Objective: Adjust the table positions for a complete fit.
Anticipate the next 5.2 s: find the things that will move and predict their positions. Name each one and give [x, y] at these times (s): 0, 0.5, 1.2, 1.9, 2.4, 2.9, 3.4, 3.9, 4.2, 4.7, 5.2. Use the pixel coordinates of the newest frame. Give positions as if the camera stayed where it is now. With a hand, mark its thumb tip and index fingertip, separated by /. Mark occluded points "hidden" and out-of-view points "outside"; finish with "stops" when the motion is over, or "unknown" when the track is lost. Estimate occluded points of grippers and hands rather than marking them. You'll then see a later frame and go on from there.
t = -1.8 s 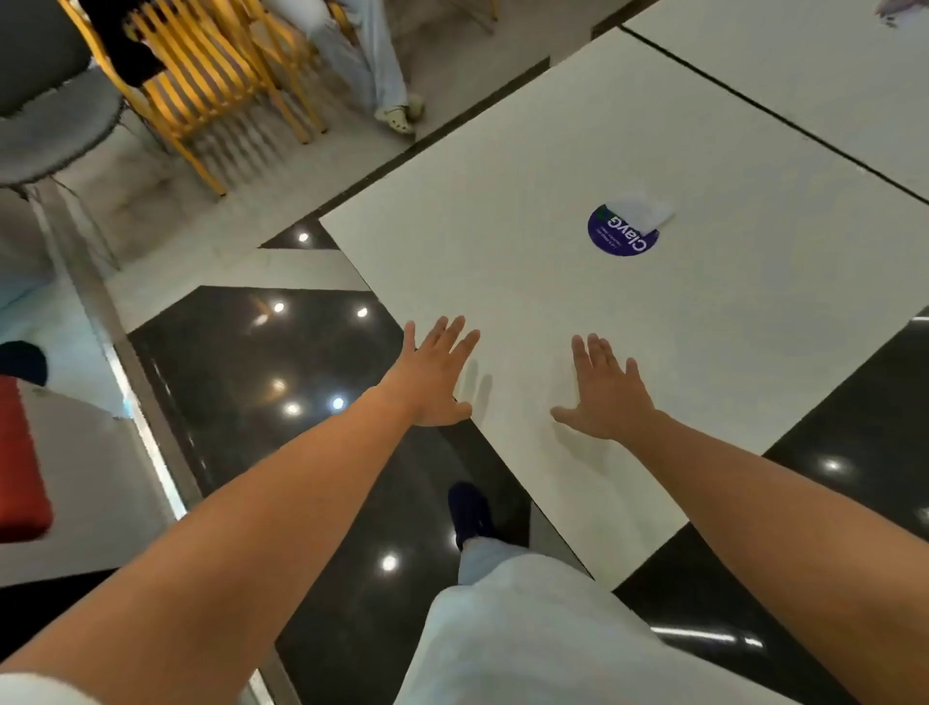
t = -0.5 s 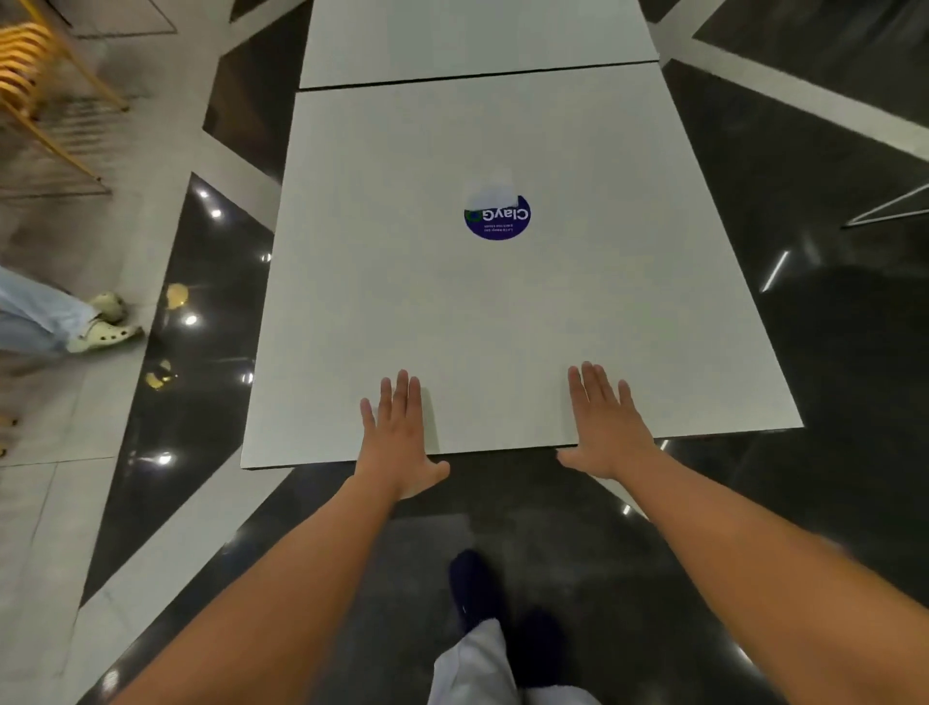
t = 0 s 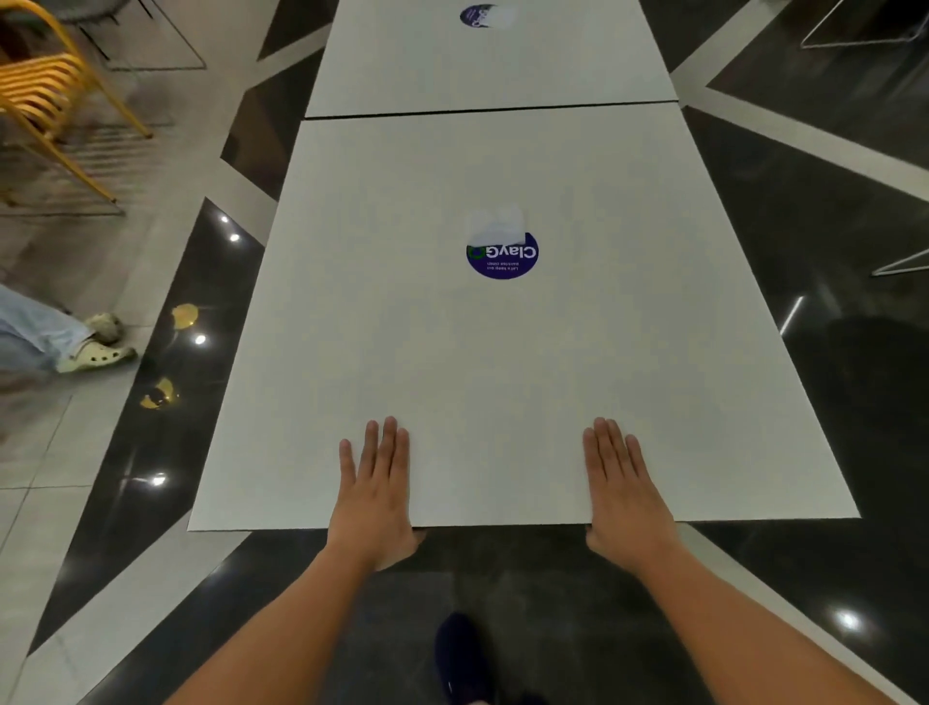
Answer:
left hand: [429, 529]/[396, 432] [425, 532]/[399, 431] [416, 524]/[394, 422] [420, 519]/[396, 424] [419, 457]/[378, 398] [470, 379]/[432, 316] [687, 333]/[627, 263] [858, 286]/[778, 234] [827, 251]/[749, 215] [796, 119]/[730, 95] [757, 84]/[699, 63]
right hand: [592, 519]/[600, 430] [583, 520]/[598, 428] [579, 509]/[589, 420] [583, 517]/[585, 425] [540, 484]/[571, 403] [588, 403]/[621, 322] [749, 360]/[779, 271] [904, 302]/[906, 211] [894, 249]/[879, 167] [837, 104]/[808, 41] [775, 57]/[737, 8]

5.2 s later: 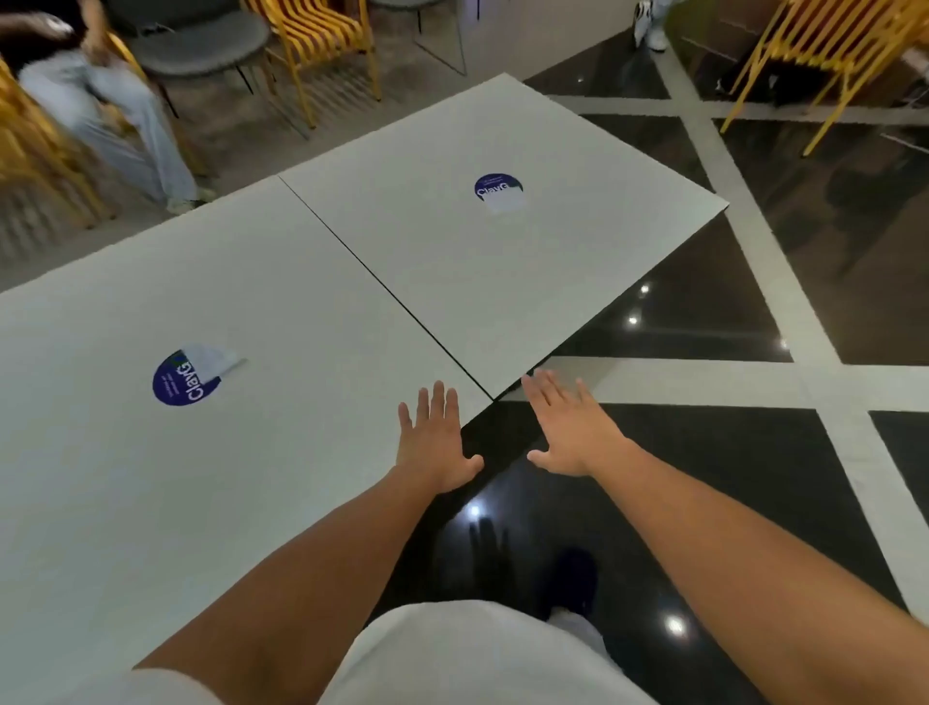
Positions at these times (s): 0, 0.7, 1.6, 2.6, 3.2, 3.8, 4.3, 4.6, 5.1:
left hand: [481, 455]/[449, 386] [563, 390]/[513, 348] [589, 322]/[531, 315] [526, 335]/[529, 341] [531, 338]/[529, 349] stops
right hand: [528, 449]/[529, 371] [608, 353]/[583, 294] [640, 293]/[610, 249] [652, 222]/[648, 244] stops

